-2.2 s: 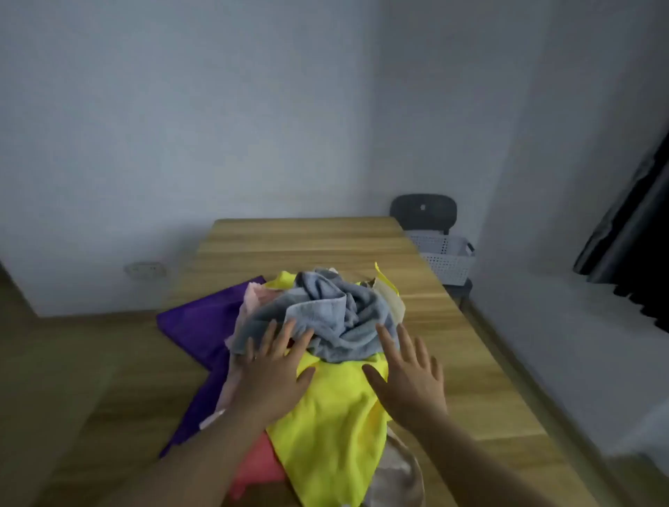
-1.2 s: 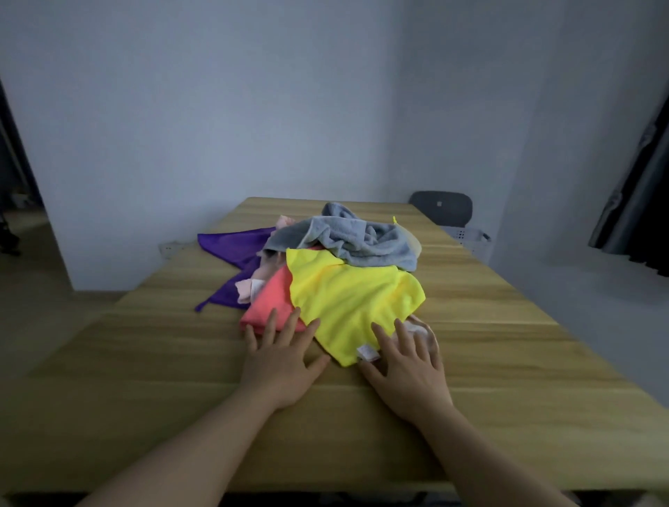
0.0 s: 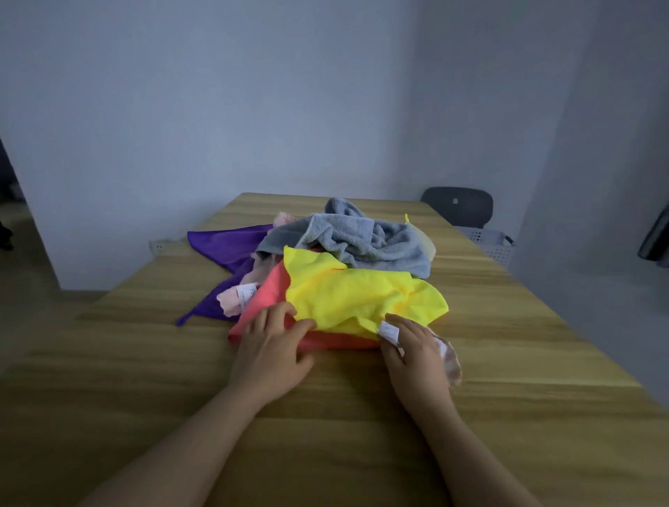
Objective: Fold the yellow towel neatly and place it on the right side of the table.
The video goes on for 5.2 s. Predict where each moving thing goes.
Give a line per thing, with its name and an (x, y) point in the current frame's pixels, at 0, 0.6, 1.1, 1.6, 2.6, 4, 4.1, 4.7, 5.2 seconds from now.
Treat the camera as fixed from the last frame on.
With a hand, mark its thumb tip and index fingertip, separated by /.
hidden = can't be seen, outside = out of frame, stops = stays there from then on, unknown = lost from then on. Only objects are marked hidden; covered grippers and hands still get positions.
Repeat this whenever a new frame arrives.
yellow towel: (358, 298) (398, 290) (398, 351) (370, 429) (302, 398) (301, 415) (303, 413) (363, 463) (360, 479)
left hand: (314, 348)/(317, 315) (355, 339)/(356, 276) (354, 375)/(357, 352) (274, 405)/(282, 400) (266, 427)/(277, 376) (331, 433)/(322, 378) (331, 433)/(322, 379) (349, 456)/(343, 407) (327, 409)/(325, 368)
right hand: (381, 337)/(377, 329) (444, 298)/(422, 304) (479, 347)/(458, 373) (418, 459)/(419, 453) (435, 406)/(433, 372) (433, 339)/(384, 347) (437, 346)/(394, 348) (564, 468)/(535, 428) (514, 433)/(519, 415)

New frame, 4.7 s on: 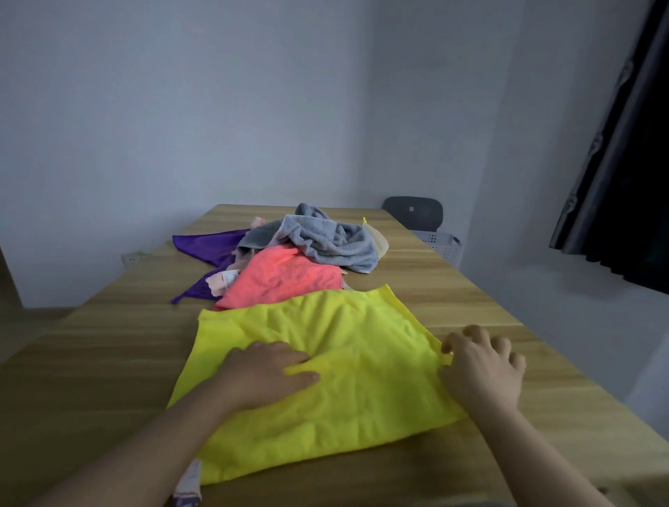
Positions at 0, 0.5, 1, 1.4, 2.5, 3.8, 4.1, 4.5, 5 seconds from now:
yellow towel: (324, 376) (323, 389) (349, 381) (346, 381) (270, 396) (363, 371) (363, 369) (360, 371) (358, 373)
left hand: (313, 368)/(309, 346) (298, 345)/(296, 323) (344, 354)/(334, 327) (309, 354)/(297, 326) (209, 318)/(222, 317) (318, 370)/(335, 329) (316, 345)/(314, 336) (280, 372)/(288, 361) (270, 324)/(269, 333)
right hand: (451, 362)/(437, 345) (422, 347)/(430, 340) (462, 337)/(470, 347) (445, 351)/(453, 355) (250, 315)/(246, 319) (372, 373)/(360, 356) (361, 385)/(362, 354) (417, 375)/(407, 355) (455, 391)/(442, 385)

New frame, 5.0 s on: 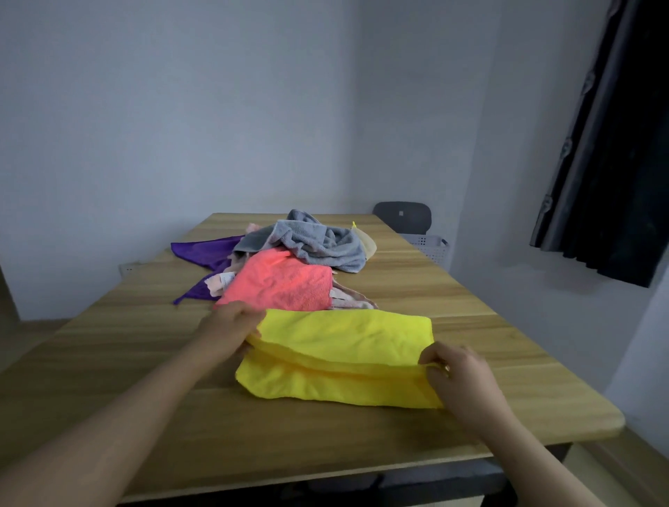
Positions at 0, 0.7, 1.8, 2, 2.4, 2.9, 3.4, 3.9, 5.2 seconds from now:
yellow towel: (343, 355) (351, 359) (333, 375) (330, 362) (329, 349) (333, 351) (330, 352) (284, 352) (273, 353)
left hand: (263, 316)/(263, 323) (250, 362)/(264, 356) (314, 352)/(303, 325) (312, 342)/(300, 316) (312, 329)/(299, 306) (308, 335)/(294, 311) (283, 349)/(274, 323) (235, 314)/(237, 305) (253, 311)/(264, 288)
right hand: (428, 368)/(416, 363) (450, 391)/(442, 406) (342, 343)/(353, 324) (338, 334)/(349, 315) (338, 320)/(347, 304) (400, 324)/(410, 323) (396, 331)/(410, 339) (254, 293)/(261, 277) (305, 322)/(305, 307)

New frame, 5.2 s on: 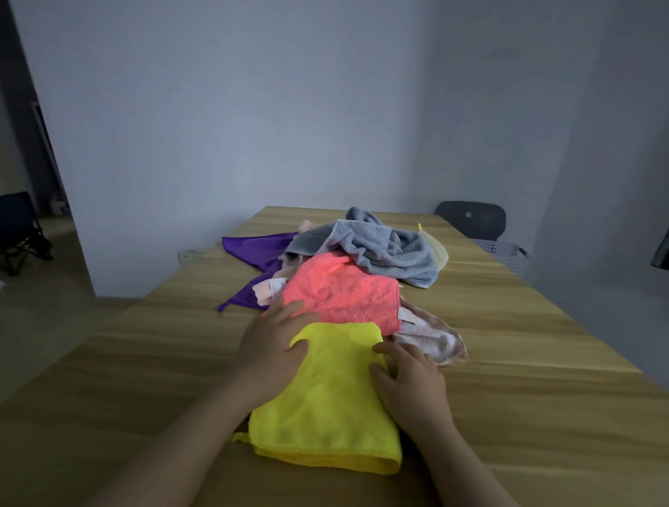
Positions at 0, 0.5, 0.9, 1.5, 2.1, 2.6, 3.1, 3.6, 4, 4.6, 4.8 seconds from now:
yellow towel: (329, 395) (326, 399) (323, 393) (322, 382) (322, 348) (339, 353) (325, 361) (324, 353) (353, 383) stops
left hand: (308, 337)/(322, 308) (322, 371)/(323, 339) (307, 451)/(330, 391) (292, 418)/(300, 370) (286, 323)/(281, 300) (315, 347)/(317, 329) (301, 347)/(310, 327) (289, 318)/(296, 315) (276, 306)/(289, 305) (312, 347)/(320, 342) (310, 352)/(319, 342)
right hand: (371, 359)/(371, 337) (337, 374)/(344, 342) (346, 477)/(327, 402) (358, 384)/(365, 396) (375, 344)/(380, 321) (388, 347)/(373, 329) (320, 387)/(335, 331) (330, 375)/(335, 357) (378, 351)/(384, 335) (330, 375)/(338, 335) (331, 457)/(329, 394)

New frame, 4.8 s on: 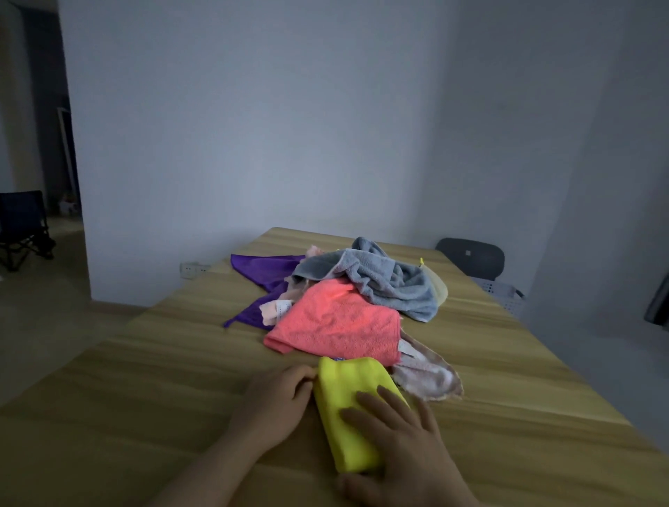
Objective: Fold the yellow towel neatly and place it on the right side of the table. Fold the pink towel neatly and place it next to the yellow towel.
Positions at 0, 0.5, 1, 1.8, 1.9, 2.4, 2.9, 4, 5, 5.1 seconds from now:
yellow towel: (361, 410) (371, 410) (409, 419) (531, 373) (528, 365) stops
coral pink towel: (337, 324) (337, 324) (337, 324) (337, 324) (337, 324) (337, 324) (337, 324) (346, 330) (375, 195) (370, 217)
left hand: (312, 375)/(321, 366) (314, 378)/(322, 379) (329, 387)/(340, 371) (430, 355)/(423, 332) (427, 348)/(419, 329) (428, 353)/(421, 327) (334, 352)/(338, 353) (346, 368)/(356, 336) (373, 120)/(376, 124) (370, 116)/(372, 121)
right hand: (329, 482)/(329, 419) (369, 445)/(350, 421) (367, 432)/(365, 388) (500, 368)/(501, 363) (500, 358)/(499, 353) (482, 356)/(488, 341) (391, 424)/(395, 386) (394, 356)/(384, 347) (395, 359)/(412, 320) (397, 359)/(416, 321)

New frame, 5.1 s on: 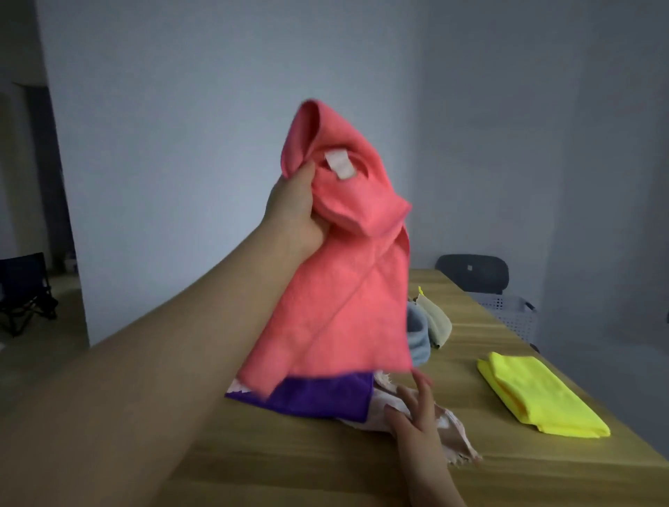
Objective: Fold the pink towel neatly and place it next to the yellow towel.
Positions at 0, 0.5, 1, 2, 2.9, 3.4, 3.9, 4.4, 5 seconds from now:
coral pink towel: (340, 256) (315, 420) (319, 431) (335, 446) (326, 455) (320, 486) outside (300, 490) outside
left hand: (317, 156)/(324, 159) (300, 394)/(272, 370) (300, 414)/(298, 371) (235, 449)/(246, 430) outside/(251, 496) outside/(237, 503) outside/(312, 501) (178, 395)/(187, 349) (244, 489)/(248, 439)
right hand: (386, 412)/(403, 365) (354, 434)/(371, 378) (353, 415)/(347, 392) (375, 454)/(387, 475) (359, 475)/(371, 469) (347, 506)/(361, 506) (342, 466)/(353, 486) (345, 468)/(355, 485) (360, 464)/(355, 466)

